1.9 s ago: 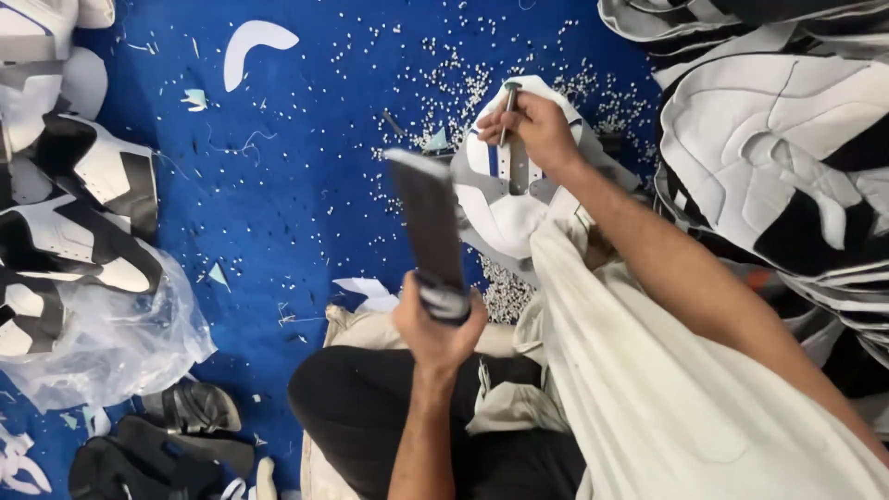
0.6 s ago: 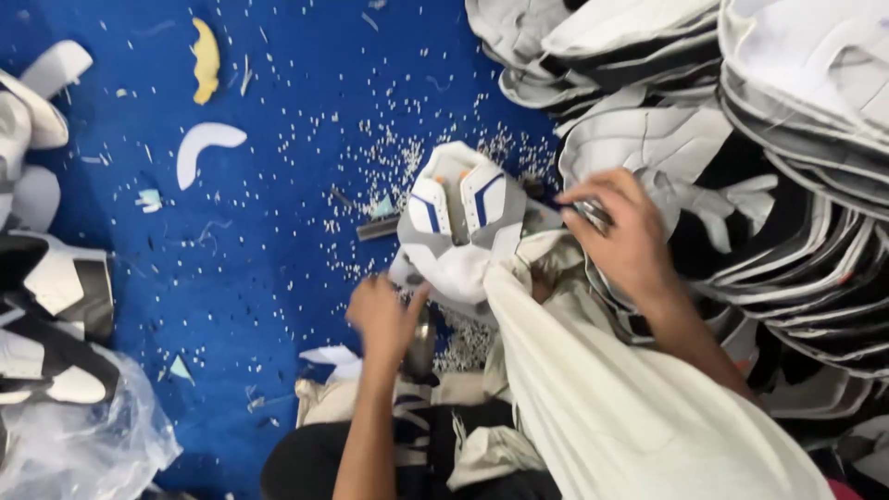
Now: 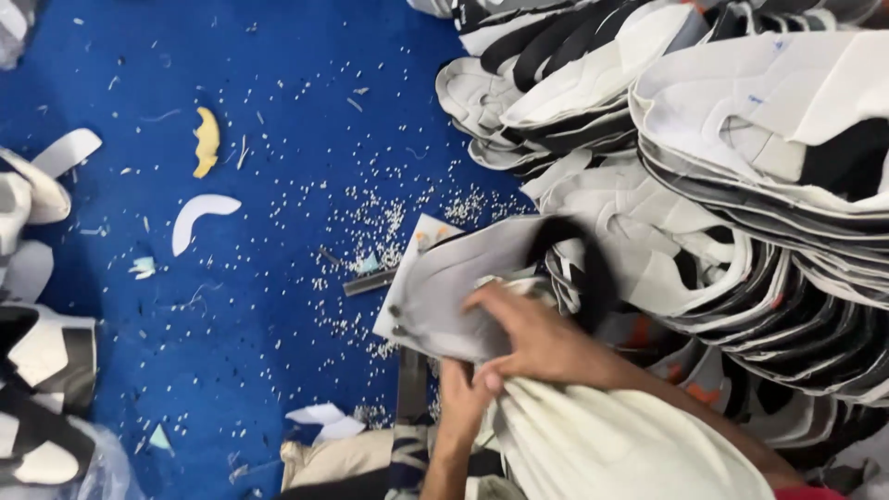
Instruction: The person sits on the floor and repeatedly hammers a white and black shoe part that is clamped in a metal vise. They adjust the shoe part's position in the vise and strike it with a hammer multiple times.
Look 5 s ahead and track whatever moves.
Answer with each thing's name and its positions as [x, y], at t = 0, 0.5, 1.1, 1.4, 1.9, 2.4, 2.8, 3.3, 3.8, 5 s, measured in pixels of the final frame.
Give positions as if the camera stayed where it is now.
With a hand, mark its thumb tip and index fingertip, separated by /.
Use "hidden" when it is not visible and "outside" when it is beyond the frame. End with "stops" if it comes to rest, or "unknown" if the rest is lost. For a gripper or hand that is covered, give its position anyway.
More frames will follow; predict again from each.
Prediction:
flat metal hammer bar with wrapped handle: [410, 417] [410, 417] [410, 417] [404, 397] [307, 427] [376, 345] [407, 333] [419, 322] [409, 322] [344, 349]
small steel hole punch: [485, 219] [424, 196] [472, 246] [451, 261] [450, 274] [457, 251] [453, 284] [454, 267] [456, 251] [437, 235]
black and white shoe upper: [493, 285] [388, 230] [433, 268] stops
left hand: [471, 349]/[461, 326] [355, 260]/[365, 228] [453, 349]/[453, 314] [442, 443]/[398, 401] [435, 445]/[369, 415] [447, 403]/[418, 394] [447, 381]/[422, 369] [459, 377]/[431, 371] [456, 375]/[427, 366] [425, 394]/[401, 393]
right hand: [477, 351]/[470, 301] [423, 231]/[405, 194] [467, 260]/[457, 252] [446, 267]/[446, 270] [446, 279]/[430, 272] [454, 249]/[449, 252] [461, 280]/[447, 277] [460, 273]/[446, 268] [456, 252]/[448, 256] [433, 245]/[426, 244]

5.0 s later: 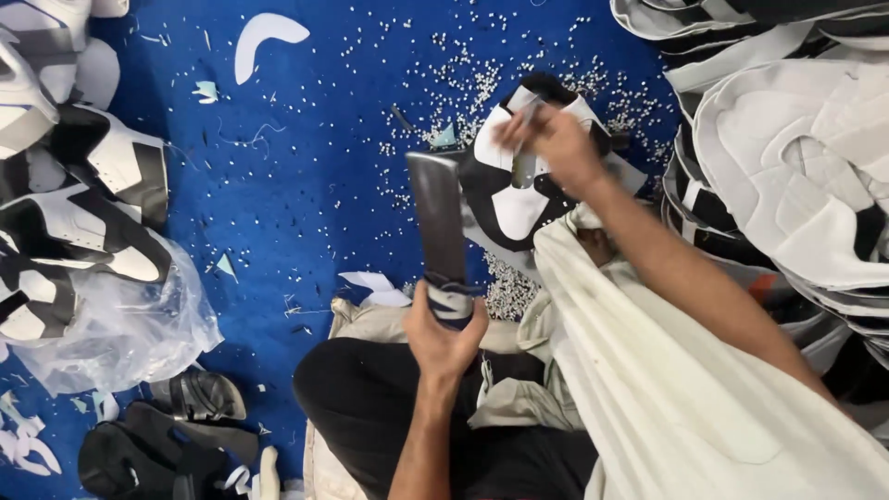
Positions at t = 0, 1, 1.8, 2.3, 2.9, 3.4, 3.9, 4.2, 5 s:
flat metal hammer bar with wrapped handle: [443, 247] [445, 315] [450, 272] [461, 282] [485, 236] [545, 343] stops
small steel hole punch: [529, 118] [501, 158] [506, 120] [507, 132] [510, 123] [685, 105] [694, 134] [656, 163] [563, 100]
black and white shoe upper: [525, 167] [525, 167] [525, 167] [525, 167] [525, 167] [536, 121] hidden hidden hidden
white and grey shoe upper with blue stripes: hidden hidden hidden hidden hidden hidden hidden [539, 118] [510, 114]
left hand: [482, 299]/[456, 291] [476, 297]/[453, 294] [486, 279]/[443, 265] [486, 275]/[460, 262] [477, 290]/[453, 266] [472, 124]/[454, 120] outside [526, 210]/[528, 198] [465, 155]/[481, 117]
right hand: [520, 130]/[513, 128] [501, 163]/[486, 156] [502, 127]/[498, 134] [507, 127]/[498, 127] [503, 121]/[496, 118] [661, 111]/[651, 108] [663, 146]/[652, 143] [623, 166]/[631, 145] [543, 114]/[538, 77]

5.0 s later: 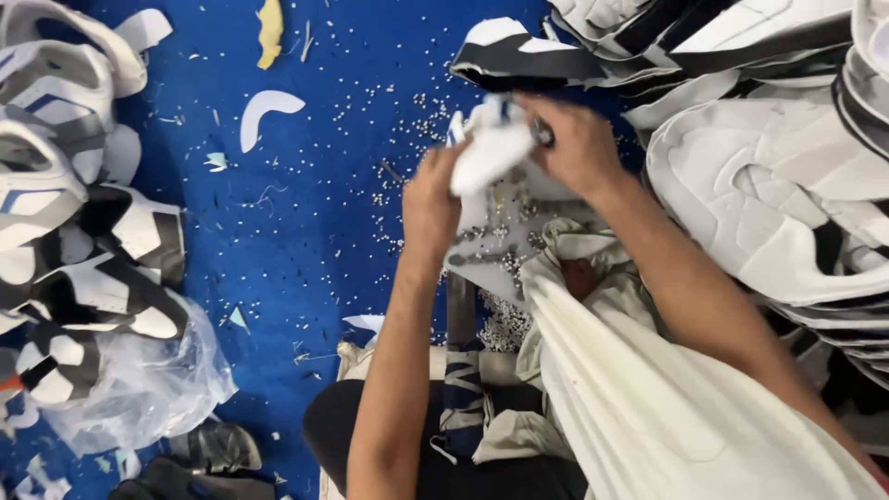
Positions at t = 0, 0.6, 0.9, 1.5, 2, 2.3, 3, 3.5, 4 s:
flat metal hammer bar with wrapped handle: [463, 358] [456, 342] [453, 335] [448, 323] [452, 336] hidden [374, 370] [434, 257] [438, 238]
small steel hole punch: [542, 132] [544, 208] [545, 240] [545, 169] [524, 188] [521, 193] [525, 172] [527, 159] [527, 150]
white and grey shoe upper with blue stripes: [489, 150] [510, 207] [498, 196] [511, 186] stops
left hand: [456, 187]/[466, 152] [497, 267]/[508, 244] [489, 258]/[510, 234] [501, 372]/[457, 325] [498, 378]/[453, 330] [497, 361]/[451, 330] [499, 363]/[440, 346] [503, 321]/[468, 305] [499, 307]/[469, 294]
right hand: [525, 145]/[517, 113] [546, 261]/[536, 223] [547, 250]/[525, 221] [532, 182]/[527, 177] [520, 192]/[515, 193] [519, 205]/[502, 194] [523, 182]/[516, 187] [523, 161]/[516, 165] [523, 159]/[517, 161]

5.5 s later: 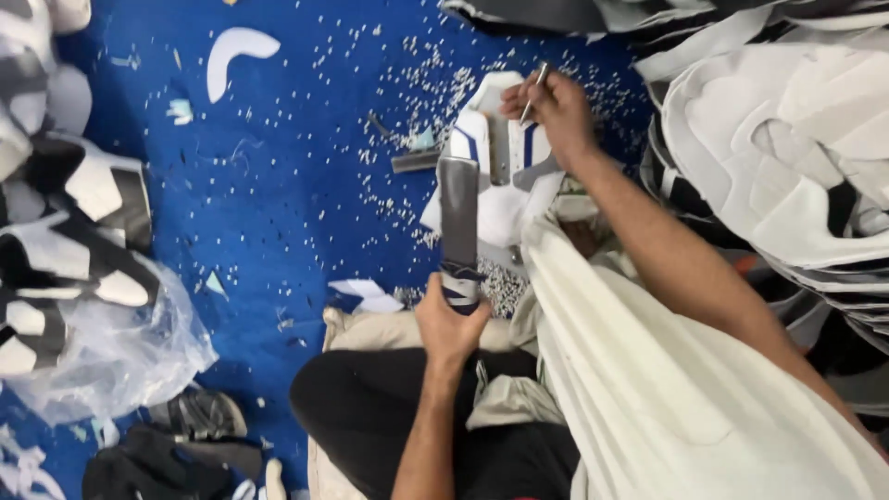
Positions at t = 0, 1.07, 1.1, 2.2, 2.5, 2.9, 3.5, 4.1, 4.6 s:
flat metal hammer bar with wrapped handle: [460, 243] [345, 444] [379, 427] [448, 233] [437, 311] [342, 386] [437, 310] [435, 299] [434, 290]
small steel hole punch: [533, 93] [476, 146] [475, 146] [482, 129] [479, 141] [471, 101] [507, 103] [556, 107] [534, 119]
black and white shoe upper: [521, 14] [521, 14] [521, 14] [521, 14] [521, 14] [521, 14] [521, 14] [426, 158] [479, 86]
left hand: [484, 292]/[459, 281] [456, 330]/[417, 321] [461, 321]/[428, 312] [476, 283]/[450, 274] [460, 283]/[441, 280] [444, 290]/[410, 282] [454, 258]/[412, 236] [421, 193]/[338, 158] [450, 140]/[457, 109]
right hand: [529, 90]/[519, 104] [474, 149]/[466, 153] [476, 153]/[465, 156] [480, 129]/[469, 128] [476, 135]/[469, 136] [465, 105]/[463, 109] [592, 44]/outside [523, 124]/[542, 104] [525, 108]/[511, 71]

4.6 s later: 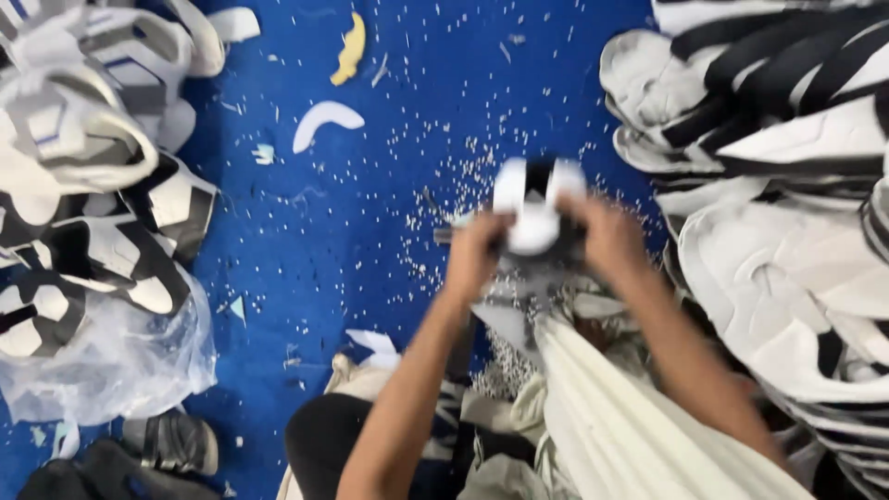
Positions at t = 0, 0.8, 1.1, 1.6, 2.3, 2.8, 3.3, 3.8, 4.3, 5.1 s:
flat metal hammer bar with wrapped handle: [451, 382] [451, 382] [452, 411] [500, 352] [514, 331] [511, 324] [509, 319] [517, 309] [477, 320] [469, 315]
small steel hole punch: [574, 243] [548, 248] [537, 257] [534, 291] hidden hidden [558, 241] [562, 231] [581, 204] [517, 240]
black and white shoe upper: [538, 211] [544, 258] stops
left hand: [499, 245]/[511, 222] [481, 414]/[460, 356] [471, 445]/[439, 395] [513, 392]/[491, 369] [509, 380]/[487, 365] [515, 378]/[493, 359] [515, 371]/[493, 353] [521, 365]/[497, 345] [496, 374]/[474, 365] [496, 373]/[466, 364]
right hand: [566, 232]/[558, 202] [538, 257]/[536, 257] [533, 264]/[532, 267] [537, 290]/[520, 275] [538, 277]/[524, 263] [541, 271]/[532, 263] [552, 246]/[541, 246] [559, 228]/[549, 231] [564, 213]/[560, 217] [513, 247]/[508, 246]

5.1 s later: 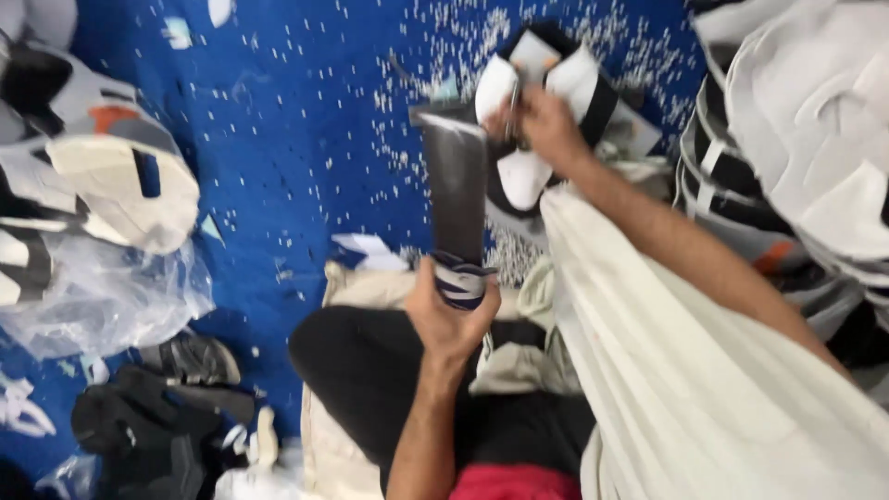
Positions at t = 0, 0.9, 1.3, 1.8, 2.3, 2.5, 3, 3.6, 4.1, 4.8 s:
flat metal hammer bar with wrapped handle: [457, 215] [429, 198] [447, 191] [399, 246] [470, 308] [470, 308] [470, 308] [470, 308] [470, 308] [434, 384]
small steel hole punch: [513, 111] [506, 58] [515, 51] [529, 50] [789, 92] outside [556, 217] [549, 163] [545, 130] [533, 156]
black and white shoe upper: [535, 118] [535, 118] [535, 118] [535, 118] [535, 118] [583, 118] [14, 52] stops
white and grey shoe upper with blue stripes: hidden hidden hidden hidden hidden hidden [551, 166] [532, 138] stops
left hand: [494, 280]/[458, 273] [483, 255]/[450, 242] [492, 249]/[459, 243] [485, 256]/[439, 256] [462, 239]/[420, 221] [459, 119]/[432, 107] [520, 211]/[500, 173] [492, 217]/[511, 194] [495, 310]/[468, 251] [505, 299]/[463, 278]
right hand: [508, 121]/[501, 120] [503, 76]/[501, 80] [504, 64]/[500, 65] [520, 55]/[515, 61] [746, 118]/[750, 106] outside [541, 232]/[539, 217] [563, 174]/[545, 152] [543, 124]/[536, 124] [532, 163]/[519, 146]

